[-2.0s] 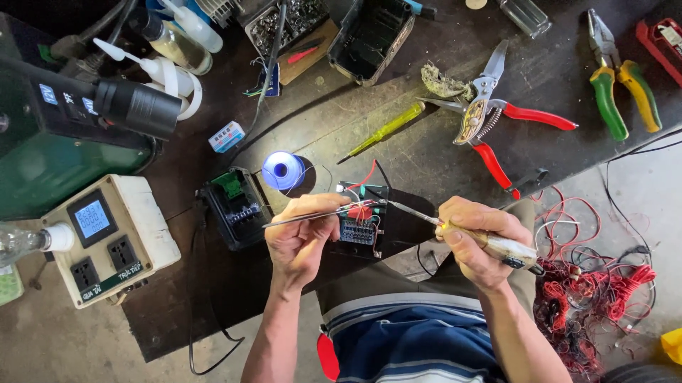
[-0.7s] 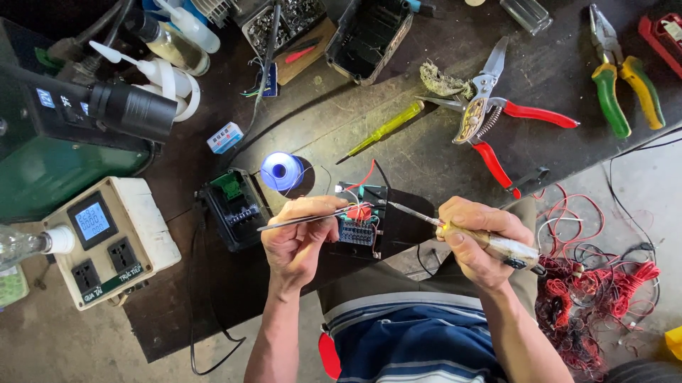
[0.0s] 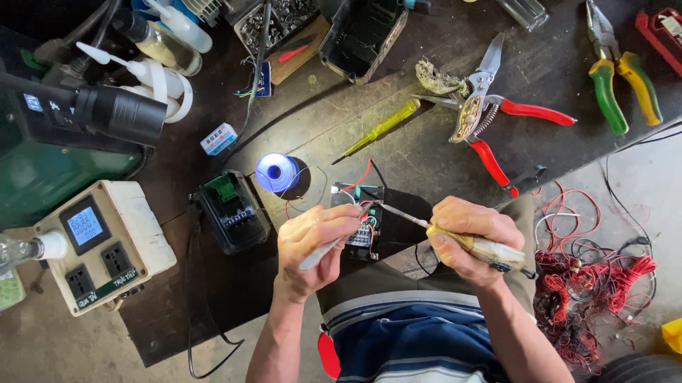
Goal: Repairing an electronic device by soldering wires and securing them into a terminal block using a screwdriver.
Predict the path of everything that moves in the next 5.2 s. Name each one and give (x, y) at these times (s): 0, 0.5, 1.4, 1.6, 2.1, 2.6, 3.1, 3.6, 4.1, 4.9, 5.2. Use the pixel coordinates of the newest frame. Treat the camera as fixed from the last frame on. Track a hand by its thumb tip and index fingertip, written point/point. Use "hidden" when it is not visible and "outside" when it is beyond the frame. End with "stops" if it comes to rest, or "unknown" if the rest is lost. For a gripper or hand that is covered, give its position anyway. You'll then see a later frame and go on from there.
metal tweezers: (328, 247) (333, 248) (334, 250) (329, 249) (328, 238) (329, 233) (329, 232) (330, 241) (339, 248) stops

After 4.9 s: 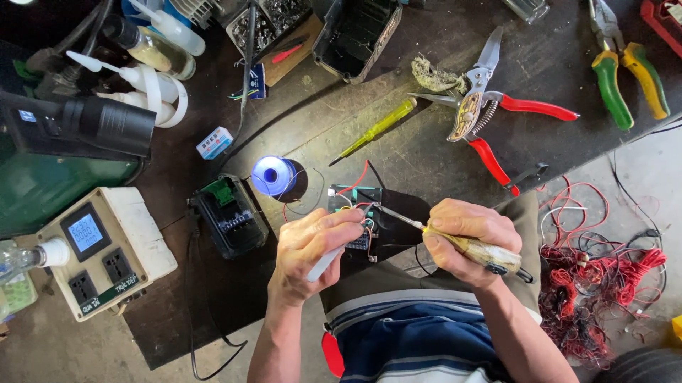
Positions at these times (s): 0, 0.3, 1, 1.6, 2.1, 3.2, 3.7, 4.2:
yellow-handled soldering iron: (460, 243) (460, 243) (468, 236) (472, 213) (468, 214) (467, 212) (468, 218) (468, 218)
metal tweezers: (335, 252) (335, 252) (335, 250) (337, 240) (345, 227) (338, 235) stops
left hand: (346, 237)/(367, 231) (348, 238)/(368, 232) (348, 238)/(368, 232) (348, 220)/(362, 221) (354, 206)/(364, 209) (347, 212)/(363, 215) stops
right hand: (424, 233)/(435, 229) (423, 232)/(435, 228) (439, 231)/(444, 223) (453, 218)/(460, 198) (447, 223)/(455, 202) (443, 219)/(449, 199) stops

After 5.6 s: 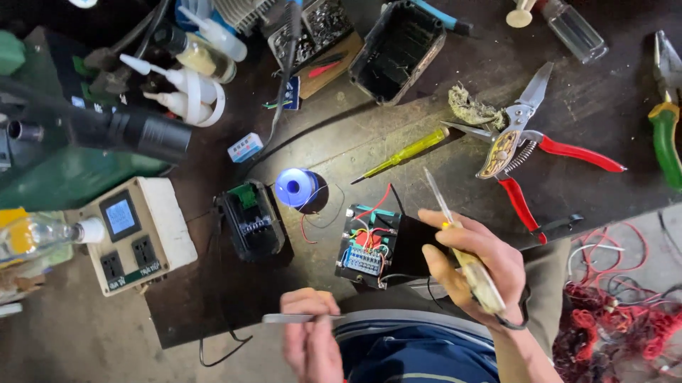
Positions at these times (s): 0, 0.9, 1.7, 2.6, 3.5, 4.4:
yellow-handled soldering iron: (465, 253) (455, 256) (455, 258) (454, 262) (418, 233) (466, 282)
metal tweezers: (302, 318) (295, 296) (300, 292) (269, 283) (291, 289) outside
battery pack with circuit board and wires: (368, 246) (348, 250) (350, 252) (340, 262) (345, 251) (356, 236)
left hand: (328, 313)/(328, 318) (341, 299)/(297, 296) (348, 300)/(305, 287) (283, 290)/(294, 267) (322, 284)/(311, 289) (275, 346)/(286, 347)
right hand: (426, 249)/(442, 242) (426, 249)/(439, 247) (430, 259)/(441, 244) (420, 253)/(436, 246) (387, 240)/(400, 223) (431, 272)/(450, 273)

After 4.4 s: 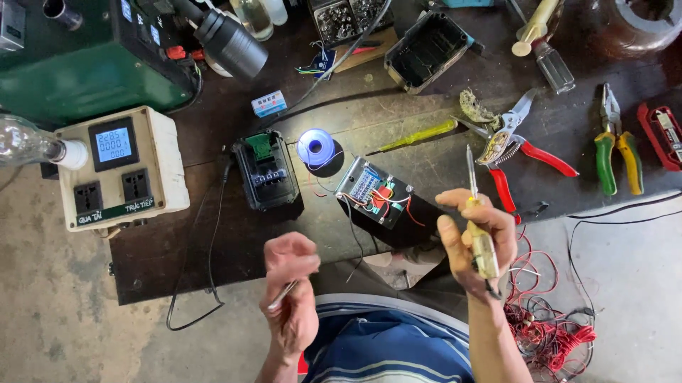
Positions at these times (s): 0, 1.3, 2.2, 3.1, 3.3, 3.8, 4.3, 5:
yellow-handled soldering iron: (478, 227) (485, 215) (490, 220) (445, 216) (440, 226) (457, 277) (447, 295) (477, 291)
metal tweezers: (282, 295) hidden (282, 229) stops
blue solder wire spool: (315, 148) (315, 148) (309, 151) (358, 272) (353, 266) hidden hidden hidden
left hand: (302, 271)/(319, 268) (324, 197)/(308, 160) (308, 143)/(317, 133) (348, 249)/(368, 245) (345, 245)/(364, 239) (367, 278)/(383, 278) (402, 288)/(402, 274) (358, 242)/(358, 246)
right hand: (446, 222)/(469, 217) (460, 214)/(471, 203) (494, 219)/(476, 201) (413, 218)/(429, 199) (409, 230)/(423, 207) (417, 287)/(447, 277) (414, 292)/(433, 291) (464, 283)/(464, 278)

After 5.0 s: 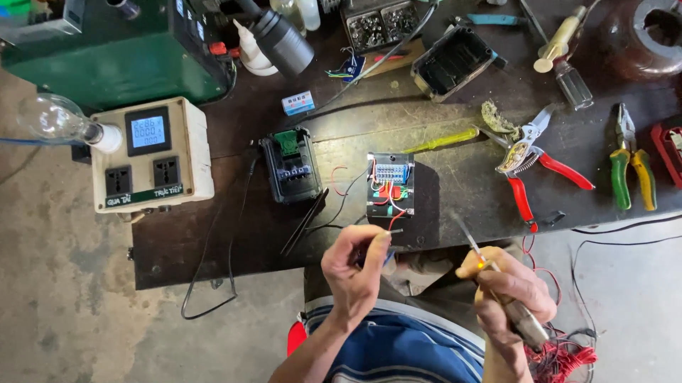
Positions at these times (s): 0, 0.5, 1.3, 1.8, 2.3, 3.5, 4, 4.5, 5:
yellow-handled soldering iron: (499, 292) (475, 282) (467, 280) (466, 278) (467, 279) (486, 271) (472, 270) stops
left hand: (384, 237)/(384, 241) (383, 222)/(385, 225) (386, 222)/(387, 224) (388, 221)/(387, 221) (391, 221)/(391, 221) (393, 222)/(394, 224) (388, 224)/(388, 224) (390, 229)/(388, 221) (391, 229)/(389, 223)
right hand: (486, 283)/(486, 278) (456, 269)/(473, 262) (449, 266)/(464, 260) (448, 265)/(462, 260) (450, 279)/(465, 259) (471, 256)/(479, 257) (458, 261)/(467, 254) stops

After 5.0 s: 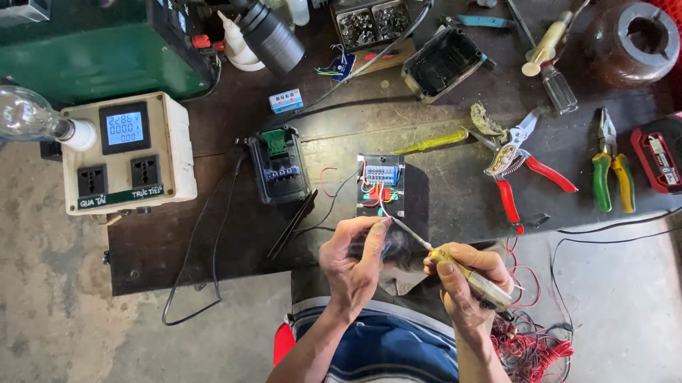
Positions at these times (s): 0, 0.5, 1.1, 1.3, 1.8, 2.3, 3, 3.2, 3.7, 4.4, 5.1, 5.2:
yellow-handled soldering iron: (461, 272) (460, 272) (459, 271) (468, 270) (488, 246) (485, 235) (490, 237) (486, 251) (457, 236) (454, 211) stops
metal tweezers: (292, 224) (292, 224) (292, 224) (292, 224) (292, 224) (296, 221) (300, 218) (306, 213) (239, 263) (335, 234) (353, 241) (354, 241)
blue solder wire spool: (364, 246) (365, 245) (363, 245) (366, 249) (305, 239) (326, 192) (352, 133) stops
left hand: (382, 230)/(379, 224) (384, 229)/(379, 223) (383, 228)/(381, 223) (366, 233)/(368, 229) (321, 221)/(310, 211) (340, 160)/(341, 151) (301, 244)/(284, 229) (293, 240)/(286, 235) (267, 273)/(264, 263) (362, 235)/(365, 227) (374, 239)/(376, 231) (374, 239)/(378, 231)
right hand: (445, 266)/(453, 257) (443, 264)/(453, 257) (443, 264)/(452, 257) (461, 270)/(467, 260) (477, 229)/(482, 225) (488, 227)/(485, 217) (492, 229)/(486, 223) (491, 242)/(484, 233) (410, 227)/(460, 209) (395, 203)/(453, 183) (397, 204)/(454, 187) (398, 205)/(452, 189)

